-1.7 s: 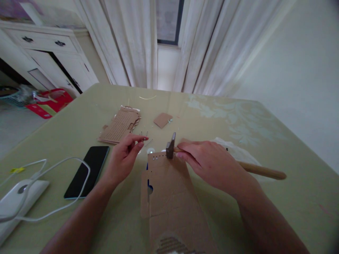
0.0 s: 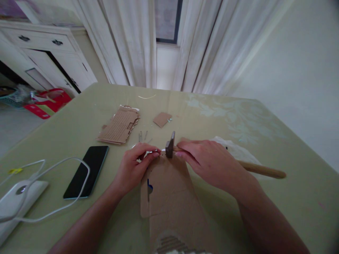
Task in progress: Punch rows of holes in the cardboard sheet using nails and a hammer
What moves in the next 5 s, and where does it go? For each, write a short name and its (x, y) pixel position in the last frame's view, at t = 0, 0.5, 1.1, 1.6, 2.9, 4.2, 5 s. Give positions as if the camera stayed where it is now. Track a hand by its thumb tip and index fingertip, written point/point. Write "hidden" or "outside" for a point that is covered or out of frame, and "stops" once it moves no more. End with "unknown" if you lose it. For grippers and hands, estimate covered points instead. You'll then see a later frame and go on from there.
hammer with wooden handle: (220, 159) (216, 152) (214, 159) (215, 155) (222, 161) stops
left hand: (156, 152)/(159, 153) (157, 153)/(161, 155) (159, 155)/(161, 157) (159, 157)/(162, 157) (149, 139)/(148, 138) (160, 147)/(159, 148) (163, 152)/(165, 152)
right hand: (179, 152)/(183, 158) (176, 143)/(176, 146) (171, 151)/(173, 155) (173, 147)/(172, 151) (180, 153)/(183, 160) stops

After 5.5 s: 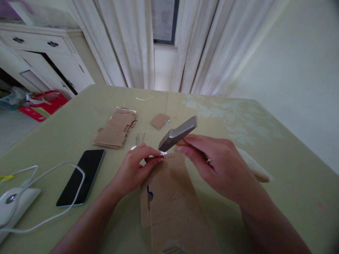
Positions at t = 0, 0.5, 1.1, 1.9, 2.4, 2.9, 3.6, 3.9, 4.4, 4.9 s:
hammer with wooden handle: (217, 157) (220, 163) (222, 165) (234, 163) stops
small metal nail: hidden hidden hidden hidden hidden (145, 145) (165, 157) stops
left hand: (160, 157)/(163, 159) (162, 159)/(163, 162) (166, 167)/(165, 164) (164, 162)/(165, 154) (144, 142)/(144, 139) (143, 145)/(143, 147) (163, 157)/(165, 157) (164, 157)/(166, 158) stops
right hand: (181, 146)/(176, 146) (177, 153)/(176, 156) (176, 157)/(177, 161) (185, 155)/(188, 162) stops

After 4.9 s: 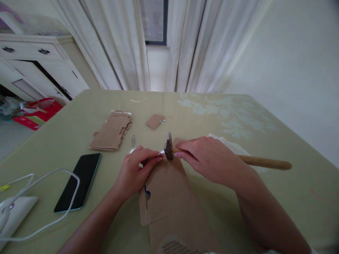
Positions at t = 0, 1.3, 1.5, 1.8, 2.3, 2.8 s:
hammer with wooden handle: (226, 157) (217, 155) (216, 156) (213, 156) (219, 149) (218, 148)
left hand: (159, 156)/(162, 158) (161, 159)/(164, 161) (164, 161)/(165, 159) (167, 166)/(164, 152) (165, 164)/(166, 162) (163, 162)/(166, 161)
right hand: (177, 152)/(182, 158) (172, 152)/(174, 154) (172, 153)/(174, 156) (171, 154)/(173, 158) (190, 137)/(187, 137) (190, 147)/(187, 145)

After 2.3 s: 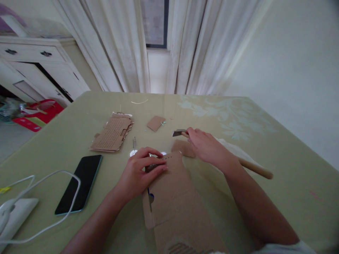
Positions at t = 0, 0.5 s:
right hand: (191, 139)/(188, 138) (191, 149)/(188, 147)

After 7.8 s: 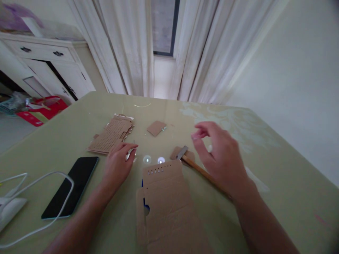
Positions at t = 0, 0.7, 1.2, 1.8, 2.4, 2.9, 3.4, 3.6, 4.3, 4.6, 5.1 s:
hammer with wooden handle: (209, 176) (210, 175) (209, 162) (208, 169) (205, 173) (204, 173) (203, 174) stops
large brown cardboard sheet: (168, 210) (168, 210) (168, 210) (168, 210) (169, 217) (163, 218) (164, 220) (164, 221) (163, 222) stops
small metal nail: hidden hidden (133, 151) (134, 145) (158, 167) (163, 170) (159, 166) (161, 169) stops
left hand: (135, 150)/(139, 147) (131, 150)/(133, 149) (131, 152)/(131, 154) (132, 148)/(133, 147) (156, 164)/(157, 167) (159, 169)/(161, 168) (154, 165)/(162, 162) (156, 168)/(161, 167) (157, 169)/(158, 171) (157, 166)/(153, 157) (159, 169)/(161, 170)
right hand: (190, 141)/(190, 136) (186, 161)/(189, 161) (185, 143)/(182, 145) (177, 157)/(178, 151) (173, 166)/(173, 157) (171, 166)/(169, 156) (170, 166)/(168, 157) (170, 166)/(168, 157) (170, 166)/(169, 158) stops

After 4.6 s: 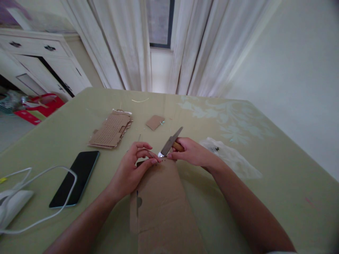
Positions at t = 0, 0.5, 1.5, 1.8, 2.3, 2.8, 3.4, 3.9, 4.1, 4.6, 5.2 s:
hammer with wooden handle: (198, 164) (198, 164) (212, 165) (207, 162) (218, 170) (211, 165) (206, 167) (218, 165) (222, 165) (227, 165) (225, 165)
small metal nail: (133, 145) (133, 145) (133, 145) (133, 145) (133, 145) (133, 145) (133, 145) (132, 146) (132, 147) (161, 157) (163, 160)
left hand: (156, 158)/(152, 149) (157, 160)/(160, 161) (158, 163)/(162, 165) (158, 163)/(162, 165) (159, 164)/(162, 166) (158, 165)/(161, 166) (164, 173)/(161, 151) (131, 143)/(131, 144) (129, 146)/(130, 150) (156, 155)/(157, 156) (160, 160)/(163, 161)
right hand: (168, 157)/(168, 152) (167, 157)/(168, 152) (172, 153)/(171, 154) (171, 152)/(170, 152) (169, 157)/(172, 158) (169, 155)/(170, 156) (165, 163)/(167, 164) (174, 156)/(176, 159) (175, 155)/(175, 157) (176, 155)/(179, 157) (176, 158)/(179, 159)

